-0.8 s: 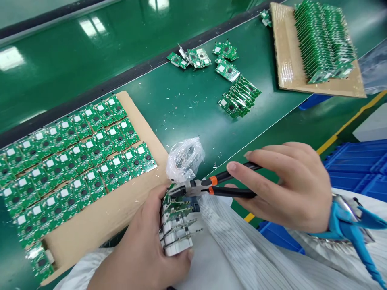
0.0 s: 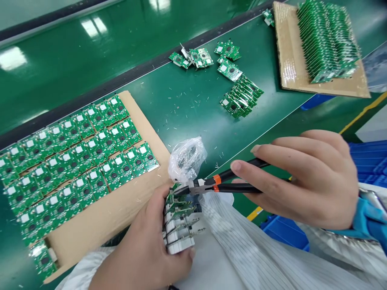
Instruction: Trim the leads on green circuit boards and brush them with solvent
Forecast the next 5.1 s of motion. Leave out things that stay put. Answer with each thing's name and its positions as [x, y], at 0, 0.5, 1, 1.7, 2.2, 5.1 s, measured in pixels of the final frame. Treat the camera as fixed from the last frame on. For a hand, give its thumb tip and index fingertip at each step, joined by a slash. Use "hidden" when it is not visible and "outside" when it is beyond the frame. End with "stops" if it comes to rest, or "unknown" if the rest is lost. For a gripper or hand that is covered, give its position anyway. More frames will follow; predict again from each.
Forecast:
black and orange cutting pliers: [213, 184] [214, 178] [207, 176] [196, 177] [198, 176] [181, 147]
stack of green circuit boards: [180, 219] [175, 222] [172, 218] [171, 212] [177, 207] outside
left hand: [184, 241]/[179, 188] [182, 243]/[177, 193] [185, 239]/[176, 192] [183, 231]/[168, 182] [189, 237]/[173, 187] outside
right hand: [241, 174]/[234, 167] [240, 169]/[234, 158] [225, 172]/[226, 157] [211, 176]/[211, 161] [211, 180]/[205, 163] outside/[31, 269]

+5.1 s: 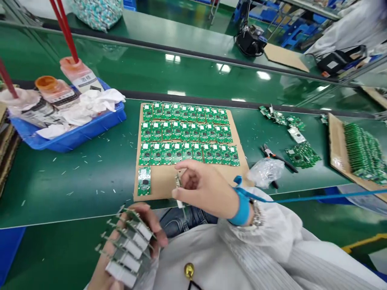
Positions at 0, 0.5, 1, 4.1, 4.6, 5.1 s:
black and orange cutting pliers: [276, 157] [276, 157] [276, 157] [304, 209] [294, 198] [291, 188]
stack of green circuit boards: [128, 246] [112, 250] [124, 241] hidden [280, 197] [277, 195]
green circuit board: [180, 192] [156, 181] [159, 176] stops
left hand: [123, 270]/[152, 206] outside/[133, 220] unknown
right hand: [171, 192]/[175, 171] [153, 176]/[159, 167] [140, 251]/[131, 219] [351, 253]/[289, 216] [305, 211]/[315, 183] [301, 197]/[306, 178]

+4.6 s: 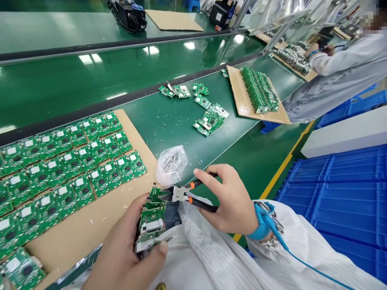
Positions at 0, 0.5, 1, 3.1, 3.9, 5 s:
black and orange cutting pliers: [189, 193] [184, 184] [185, 183] hidden [184, 142] [184, 142]
stack of green circuit boards: [151, 221] [159, 212] [165, 207] hidden outside outside
green circuit board: [23, 270] [23, 270] [23, 270] [23, 270] [23, 270] [33, 270]
green circuit board: hidden hidden hidden outside [60, 259] [55, 261]
left hand: [164, 231]/[159, 200] [166, 222]/[162, 196] [171, 215]/[170, 195] unknown
right hand: [203, 199]/[193, 172] [194, 188]/[191, 167] [198, 189]/[192, 172] outside/[33, 269] [49, 246]/[44, 251] [50, 289]/[23, 246]

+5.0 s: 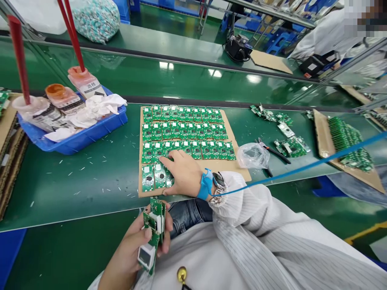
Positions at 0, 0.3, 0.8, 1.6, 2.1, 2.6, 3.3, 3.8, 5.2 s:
stack of green circuit boards: [152, 235] [153, 230] [172, 233] [177, 232] [176, 222] [167, 207] [159, 212] [161, 208] [169, 211]
green circuit board: hidden hidden hidden [200, 219] [197, 209] [197, 172] [184, 175] [184, 175] [185, 171]
left hand: [149, 229]/[165, 210] [151, 225]/[166, 208] [167, 227]/[185, 213] [180, 221]/[198, 212] [179, 214]/[194, 206] [168, 201]/[185, 192] [161, 205]/[179, 194] [163, 201]/[177, 190] [170, 200]/[184, 194]
right hand: [163, 193]/[160, 158] [163, 193]/[158, 164] [187, 211]/[180, 210] [222, 223]/[207, 217] [206, 214]/[202, 213] [197, 165]/[198, 169] [188, 166]/[181, 161] [184, 186]/[179, 165] [195, 185]/[187, 160]

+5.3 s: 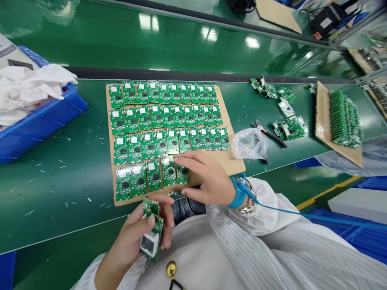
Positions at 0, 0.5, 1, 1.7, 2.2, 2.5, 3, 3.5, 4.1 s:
stack of green circuit boards: [151, 230] [178, 218] [182, 215] [167, 218] [168, 215] [175, 214] hidden hidden hidden
green circuit board: hidden hidden hidden hidden hidden hidden [209, 213] [203, 169] [201, 166]
left hand: [155, 214]/[171, 203] [182, 212]/[185, 196] unknown
right hand: [181, 191]/[172, 164] [181, 216]/[176, 212] [190, 215]/[183, 214] [194, 157]/[188, 158] [197, 180]/[190, 166] [196, 180]/[188, 165] [223, 209]/[212, 204] [201, 161]/[201, 161] [205, 180]/[200, 165]

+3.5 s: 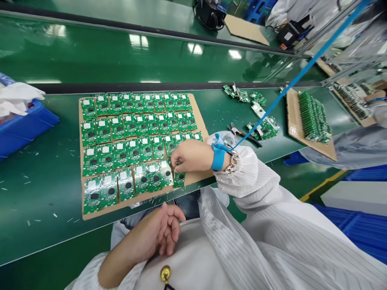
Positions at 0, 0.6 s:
left hand: [173, 200]/[182, 221] [174, 214]/[174, 228]
right hand: [177, 167]/[177, 167] [182, 186]/[177, 171]

